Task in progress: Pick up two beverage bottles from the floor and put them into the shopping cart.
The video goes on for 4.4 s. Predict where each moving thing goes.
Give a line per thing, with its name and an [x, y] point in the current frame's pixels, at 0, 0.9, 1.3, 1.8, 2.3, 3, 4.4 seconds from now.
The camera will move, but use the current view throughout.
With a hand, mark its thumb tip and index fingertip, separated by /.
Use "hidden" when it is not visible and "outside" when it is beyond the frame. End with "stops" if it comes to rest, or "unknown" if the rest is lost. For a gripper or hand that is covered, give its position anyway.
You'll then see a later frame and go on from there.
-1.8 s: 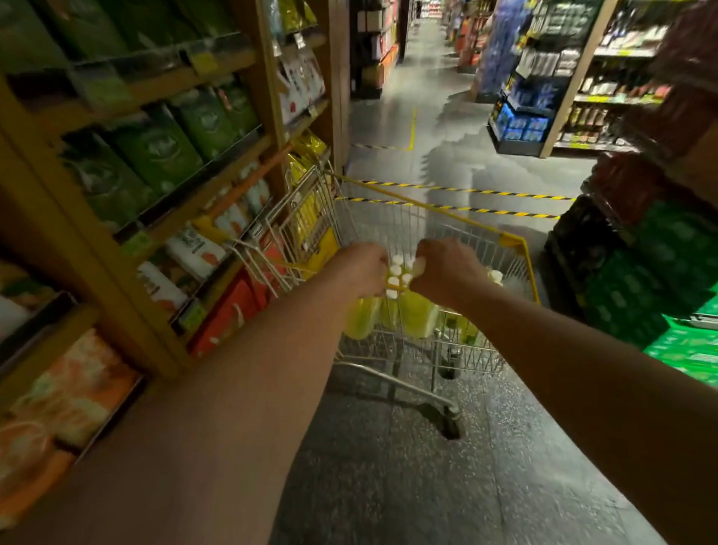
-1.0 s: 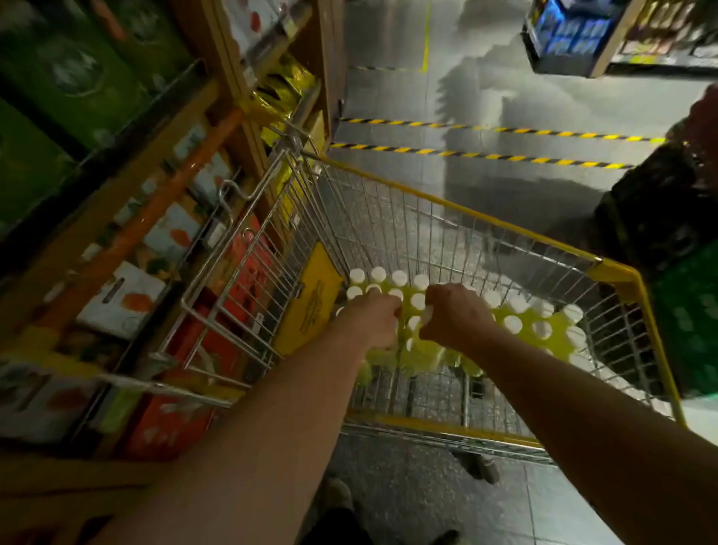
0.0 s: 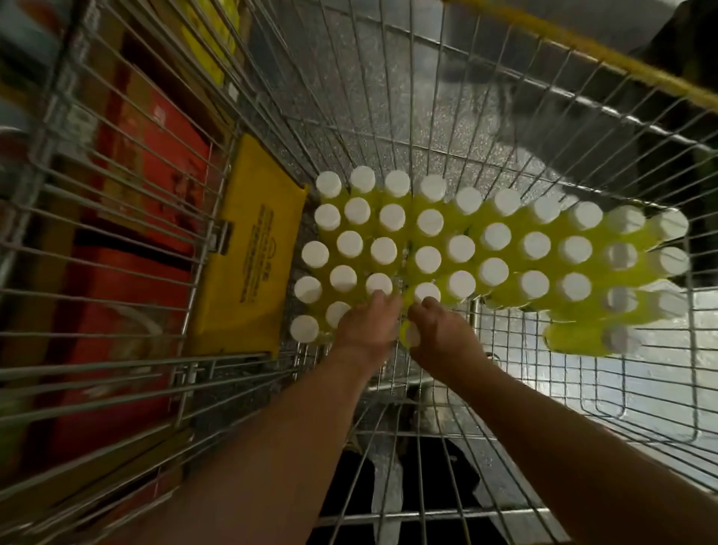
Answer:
left hand: [386, 324]/[395, 298] [379, 315]/[383, 289] [360, 335]/[338, 324] unknown
right hand: [415, 342]/[412, 315] [419, 311]/[420, 287] [440, 301]/[431, 277] unknown

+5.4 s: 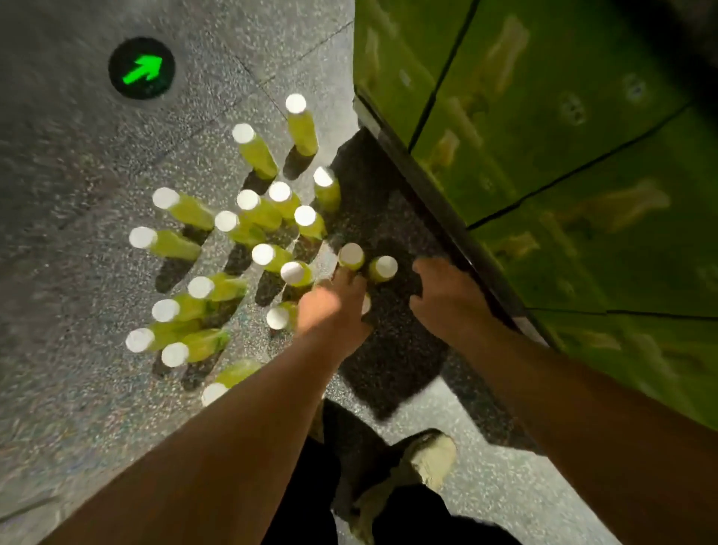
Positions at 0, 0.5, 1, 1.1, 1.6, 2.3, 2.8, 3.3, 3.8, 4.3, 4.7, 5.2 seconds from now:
yellow drink bottle with white cap: [363, 303] [369, 308] [378, 316] [347, 320] hidden hidden hidden hidden hidden hidden hidden outside
yellow drink bottle with white cap: [381, 270] [377, 272] [442, 275] [450, 267] hidden hidden hidden hidden hidden hidden hidden outside
left hand: [367, 320]/[359, 280] [368, 304]/[370, 286] [376, 325]/[369, 264] [346, 342]/[324, 255] unknown
right hand: [413, 291]/[415, 259] [385, 268]/[382, 257] [457, 267]/[447, 225] [465, 248]/[436, 171] unknown

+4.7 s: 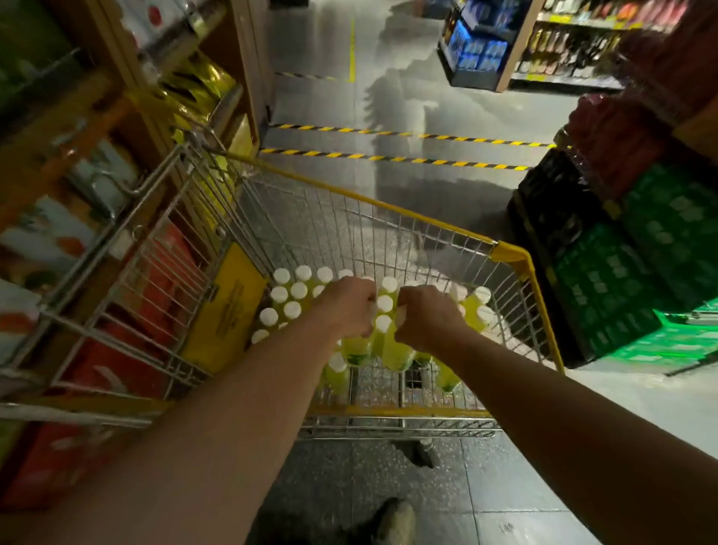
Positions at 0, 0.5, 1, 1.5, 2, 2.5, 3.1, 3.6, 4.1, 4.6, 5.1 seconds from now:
yellow drink bottle with white cap: [357, 346] [363, 358] [360, 362] [356, 368] [350, 376] [350, 376] hidden hidden hidden hidden hidden
yellow drink bottle with white cap: [398, 346] [382, 343] [383, 351] [377, 359] [377, 359] [377, 359] hidden hidden hidden hidden hidden
left hand: [371, 335]/[376, 303] [369, 345]/[371, 326] [367, 355]/[367, 342] [370, 344]/[368, 328] [329, 255]/[322, 242] [142, 304]/[124, 299] unknown
right hand: [405, 328]/[400, 307] [389, 350]/[386, 334] [391, 352]/[387, 343] [386, 346]/[388, 328] [352, 260]/[357, 250] [165, 287]/[168, 252] unknown

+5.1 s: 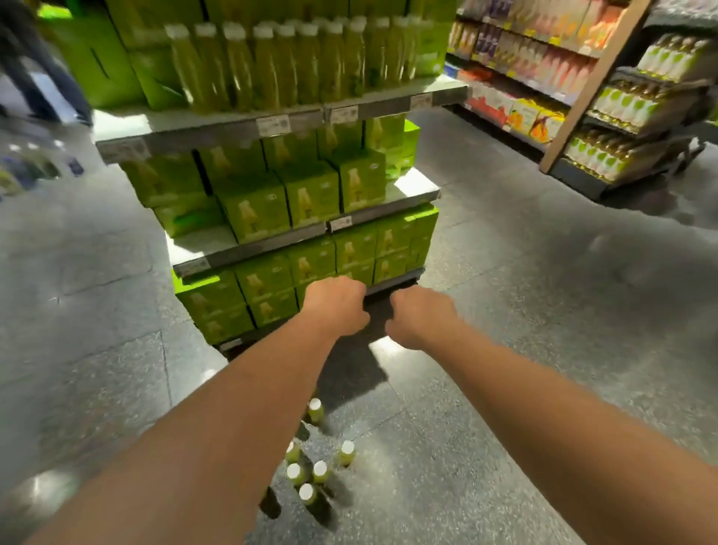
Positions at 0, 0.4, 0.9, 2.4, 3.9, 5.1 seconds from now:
yellow drink bottle with white cap: hidden hidden [290, 332] [272, 311] hidden hidden
left hand: [367, 308]/[358, 300] [307, 320]/[298, 317] [292, 341]/[285, 341] [254, 345]/[243, 333] unknown
right hand: [392, 314]/[398, 311] [339, 317]/[344, 315] [315, 325]/[316, 325] [270, 297]/[259, 301] unknown

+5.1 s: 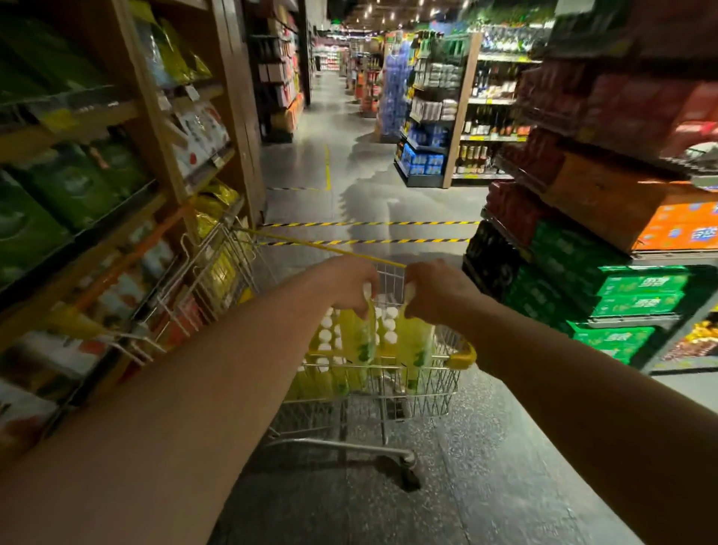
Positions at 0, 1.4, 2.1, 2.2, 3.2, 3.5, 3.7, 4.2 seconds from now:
yellow drink bottle with white cap: [358, 330] [375, 364] [374, 372] [375, 371] [407, 332] hidden hidden hidden
yellow drink bottle with white cap: [414, 335] [391, 359] [392, 366] [392, 366] [424, 331] hidden hidden hidden
left hand: [371, 313]/[376, 290] [377, 347]/[380, 339] [376, 358]/[381, 348] [377, 360]/[380, 348] [304, 277]/[294, 281] [129, 461]/[86, 482] unknown
right hand: [411, 310]/[408, 285] [396, 346]/[393, 339] [397, 352]/[391, 341] [397, 354]/[391, 341] [324, 267]/[315, 258] [174, 398]/[164, 383] outside unknown

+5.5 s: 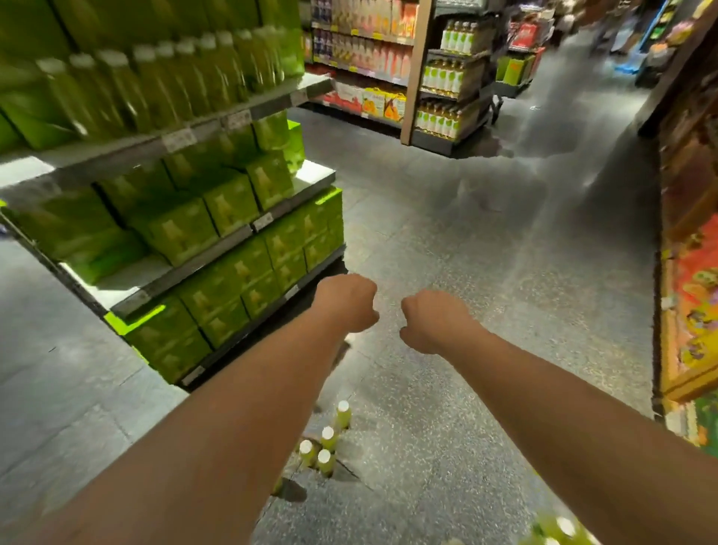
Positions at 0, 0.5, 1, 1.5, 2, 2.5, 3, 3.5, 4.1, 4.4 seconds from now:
yellow drink bottle with white cap: hidden [302, 387] [302, 387] [300, 383] [298, 380] [286, 363] [290, 369] [302, 386] outside hidden
yellow drink bottle with white cap: hidden hidden [286, 369] [286, 369] [284, 374] [281, 351] [262, 307] [275, 333] outside hidden
left hand: [376, 305]/[368, 295] [304, 305]/[296, 303] [264, 309]/[258, 309] [279, 334]/[272, 338] [303, 379]/[290, 384] [289, 366]/[281, 367] [265, 325]/[257, 330] [290, 376]/[262, 408] outside unknown
right hand: [405, 319]/[409, 307] [335, 303]/[336, 299] [293, 293]/[292, 292] [280, 316]/[279, 318] [287, 368]/[278, 372] [279, 350]/[279, 349] [254, 302]/[245, 312] [248, 339]/[231, 365] outside unknown

